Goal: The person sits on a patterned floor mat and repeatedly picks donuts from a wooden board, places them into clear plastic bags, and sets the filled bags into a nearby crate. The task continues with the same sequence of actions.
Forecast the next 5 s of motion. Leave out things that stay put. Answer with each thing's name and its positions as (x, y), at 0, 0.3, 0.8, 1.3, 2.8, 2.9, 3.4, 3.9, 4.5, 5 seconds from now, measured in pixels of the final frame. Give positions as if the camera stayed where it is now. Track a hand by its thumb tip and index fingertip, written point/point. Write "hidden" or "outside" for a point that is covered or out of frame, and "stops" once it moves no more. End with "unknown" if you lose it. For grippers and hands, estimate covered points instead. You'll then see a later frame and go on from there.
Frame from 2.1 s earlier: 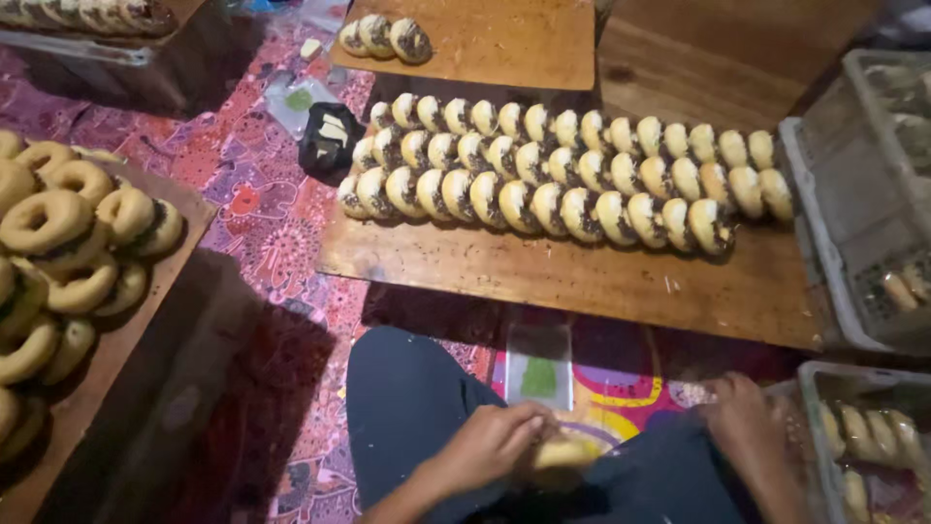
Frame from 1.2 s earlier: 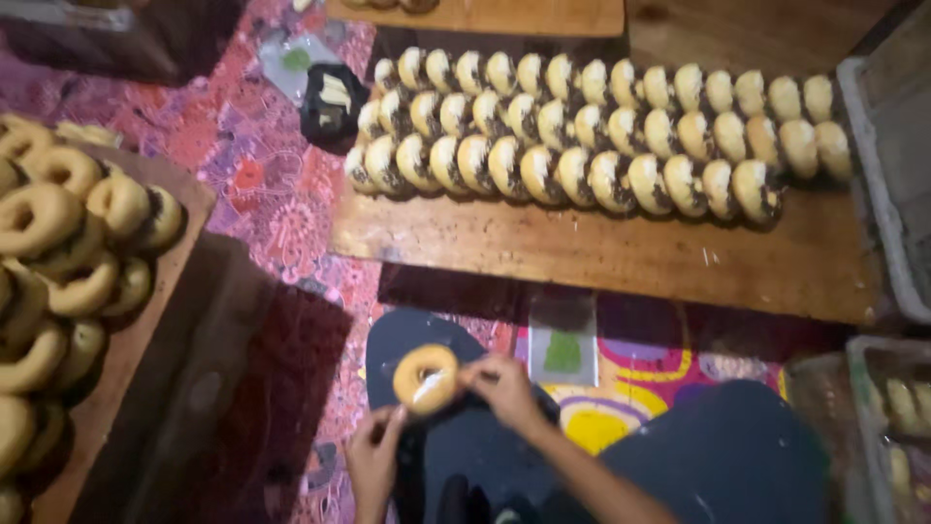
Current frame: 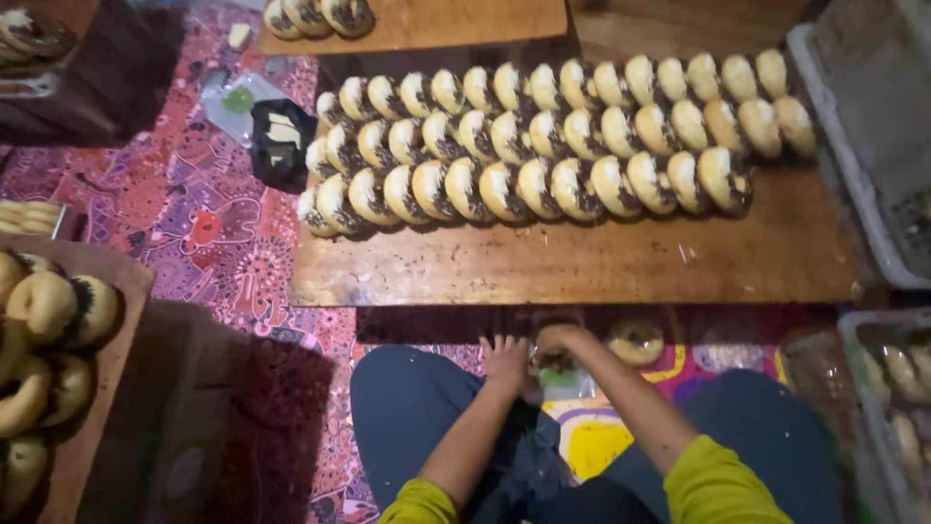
sprinkled donut: (723, 179) (723, 179) (801, 205) (783, 265) (644, 450) (651, 460) (562, 486) (485, 513) (363, 452) (474, 409)
clear plastic bag: (556, 376) (533, 372) (501, 407) (522, 383) (631, 413) (640, 426) (549, 451) (519, 493) (404, 421) (493, 407)
left hand: (535, 376)/(520, 336) (494, 361)/(517, 360) (484, 387)/(506, 384) (503, 364)/(525, 356) (604, 392)/(596, 361) (608, 407)/(618, 391) (498, 422)/(520, 414) (458, 455)/(495, 435) (379, 469)/(379, 466) (456, 437)/(460, 417)
right hand: (534, 361)/(544, 362) (535, 427)/(519, 389) (734, 203)/(827, 181) (728, 292)/(844, 287) (662, 390)/(655, 377) (675, 387)/(665, 375) (731, 417)/(745, 381) (534, 494)/(518, 440) (443, 425)/(446, 430) (518, 405)/(520, 370)

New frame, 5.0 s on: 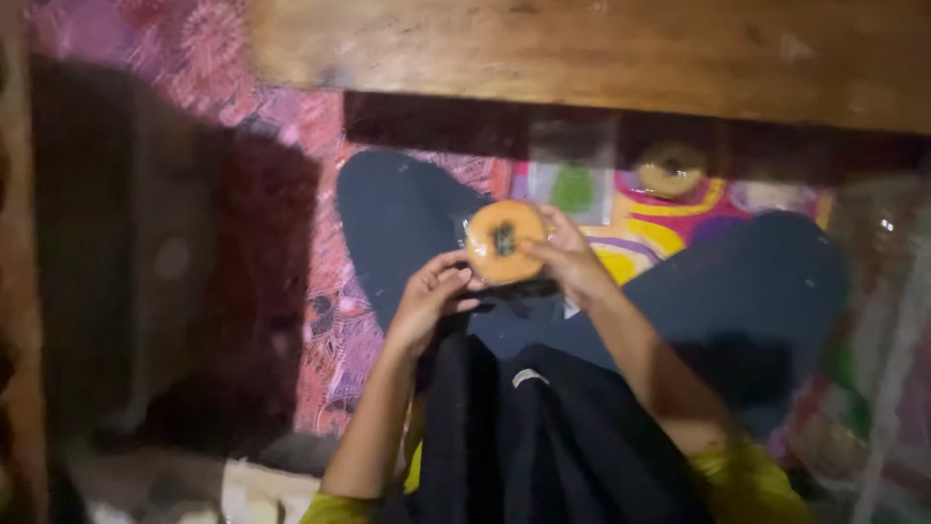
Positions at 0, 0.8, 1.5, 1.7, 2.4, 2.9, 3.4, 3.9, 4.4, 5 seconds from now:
sprinkled donut: (506, 242) (724, 183) stops
sprinkled donut: outside outside outside outside (802, 127) (676, 135) (651, 280) (615, 405) (633, 412) (569, 377)
clear plastic bag: hidden (580, 180) (442, 196) (446, 215) (541, 169) (621, 128) (614, 238) (593, 343) (595, 333) (546, 337)
left hand: (465, 273)/(467, 254) (554, 185)/(542, 155) (410, 192)/(443, 183) (418, 219)/(443, 209) (525, 134)/(559, 125) (615, 138)/(622, 128) (597, 239)/(601, 200) (579, 302)/(595, 307) (577, 320)/(590, 308) (502, 268)/(521, 259)
right hand: (532, 243)/(535, 207) (565, 154)/(568, 128) (776, 12)/(833, 16) (747, 9)/outside (702, 171)/(874, 125) (636, 190)/(789, 97) (652, 207)/(639, 200) (692, 287)/(692, 275) (722, 232)/(730, 212) (552, 331)/(541, 292)

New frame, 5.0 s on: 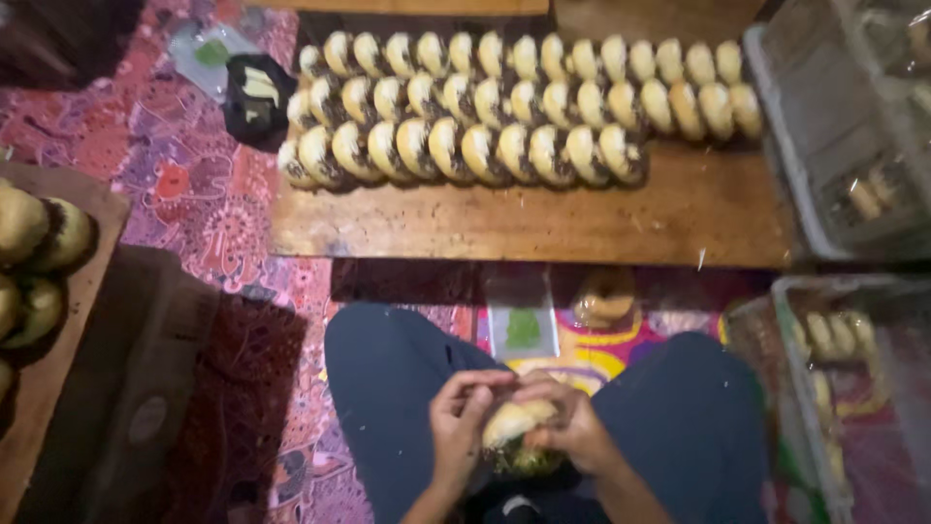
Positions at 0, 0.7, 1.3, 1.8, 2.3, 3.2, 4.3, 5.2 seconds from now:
sprinkled donut: (521, 432) (464, 344) (619, 315) (603, 319) (586, 362) outside hidden hidden
clear plastic bag: (521, 441) (466, 346) hidden hidden hidden hidden hidden hidden
clear plastic bag: hidden hidden hidden hidden hidden hidden (561, 334) (477, 300)
left hand: (481, 376)/(497, 370) (431, 357)/(433, 368) (592, 308)/(591, 309) (597, 316)/(572, 310) (582, 359)/(576, 316) (574, 383)/(573, 351) (541, 351)/(531, 312) (459, 292)/(485, 292)
right hand: (526, 437)/(516, 401) (502, 345)/(499, 353) (644, 306)/(646, 314) (656, 313)/(642, 313) (644, 392)/(659, 326) outside (540, 303)/(538, 286) (643, 226)/(667, 212)

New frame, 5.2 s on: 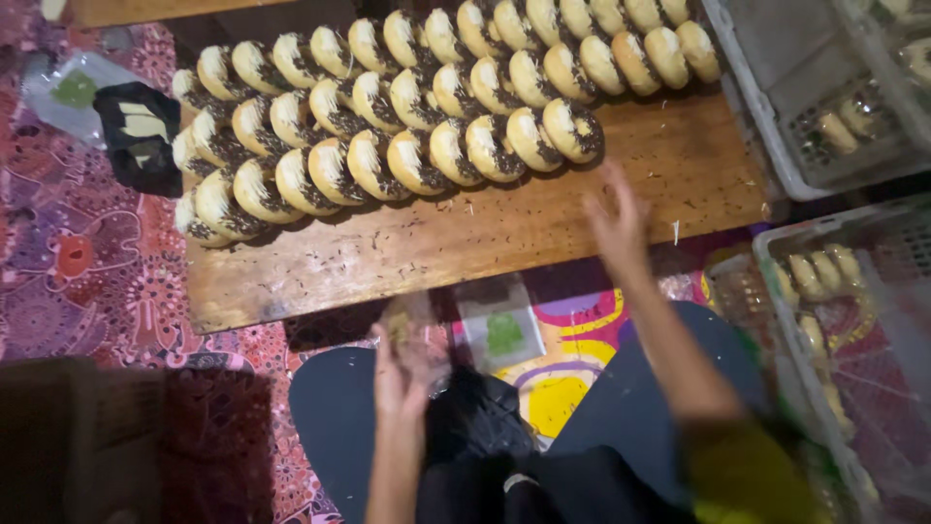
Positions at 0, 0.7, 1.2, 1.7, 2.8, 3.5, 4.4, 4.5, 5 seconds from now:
sprinkled donut: (573, 131) (574, 192) (511, 399) (616, 386) (524, 362) (541, 477) (408, 507) (365, 456) (381, 425)
clear plastic bag: (407, 332) (399, 342) (448, 306) (442, 308) (525, 330) (547, 432) (436, 476) (389, 427) (397, 414)
left hand: (383, 329)/(416, 319) (362, 351)/(384, 338) (386, 310)/(424, 283) (390, 319)/(435, 295) (523, 351)/(532, 331) (515, 406)/(529, 401) (359, 463)/(383, 447) (348, 468)/(355, 459) (384, 447)/(382, 432)
right hand: (579, 204)/(604, 179) (552, 231)/(645, 186) (512, 402)/(572, 326) (576, 390)/(733, 318) (544, 391)/(621, 323) (549, 412)/(549, 398) (447, 406)/(433, 403) (434, 400)/(427, 394) (444, 383)/(441, 363)

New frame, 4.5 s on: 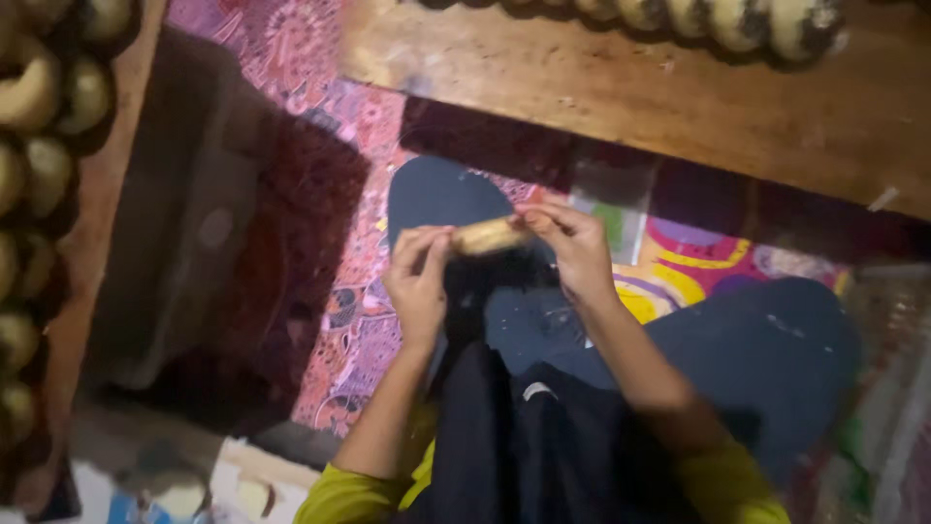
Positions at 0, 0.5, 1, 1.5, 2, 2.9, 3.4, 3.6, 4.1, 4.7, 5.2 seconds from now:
sprinkled donut: (487, 236) (473, 234) (708, 221) (675, 208) stops
sprinkled donut: (803, 22) (803, 22) (803, 22) (803, 22) (803, 22) (772, 71) (646, 249) (635, 220) (622, 309) (546, 375) (546, 344)
clear plastic bag: hidden hidden hidden (599, 220) (539, 175) (532, 157) (597, 216) (614, 211) (609, 289) (538, 346) (537, 345)
left hand: (443, 250)/(449, 248) (452, 262)/(450, 250) (587, 221)/(587, 184) (579, 226)/(578, 188) (518, 160)/(542, 162) (507, 152)/(529, 145) (592, 210)/(600, 203) (618, 217)/(632, 210) (579, 257)/(588, 245) (538, 311)/(553, 312) (502, 282)/(539, 274)
right hand: (536, 232)/(527, 226) (528, 233)/(529, 216) (699, 222)/(720, 228) (582, 192)/(591, 179) (661, 189)/(652, 153) (682, 124)/(834, 72) (602, 267)/(744, 206) (608, 257)/(740, 203) (656, 254)/(652, 240) (672, 325)/(702, 260) (548, 326)/(551, 292)

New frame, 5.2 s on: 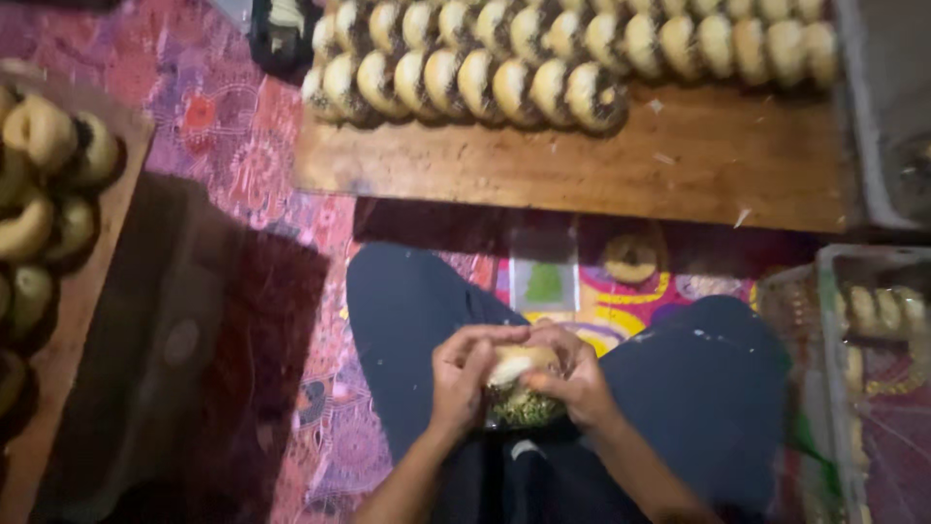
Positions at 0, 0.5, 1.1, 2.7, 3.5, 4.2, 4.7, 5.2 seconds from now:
sprinkled donut: (522, 381) (449, 317) (654, 256) (639, 252) stops
sprinkled donut: (596, 96) (596, 96) (596, 96) (596, 96) (598, 138) (567, 231) (595, 269) (627, 311)
clear plastic bag: (522, 393) (451, 317) hidden hidden hidden hidden hidden hidden
clear plastic bag: hidden hidden (562, 260) (457, 264) (462, 240) (556, 260) (567, 289) (586, 350)
clear plastic bag: hidden hidden hidden (578, 227) (688, 177) stops
left hand: (480, 336)/(512, 327) (429, 342)/(423, 342) (544, 294)/(534, 259) (432, 259)/(456, 256) (419, 244)/(445, 236) (542, 256)/(552, 250) (550, 277)/(536, 250) (572, 320)/(584, 315)
right hand: (531, 376)/(529, 344) (493, 317)/(490, 318) (669, 258)/(684, 253) (562, 241)/(557, 221) (565, 196)/(650, 150) (547, 287)/(644, 218) (594, 287)/(597, 265) (597, 328)/(603, 313)

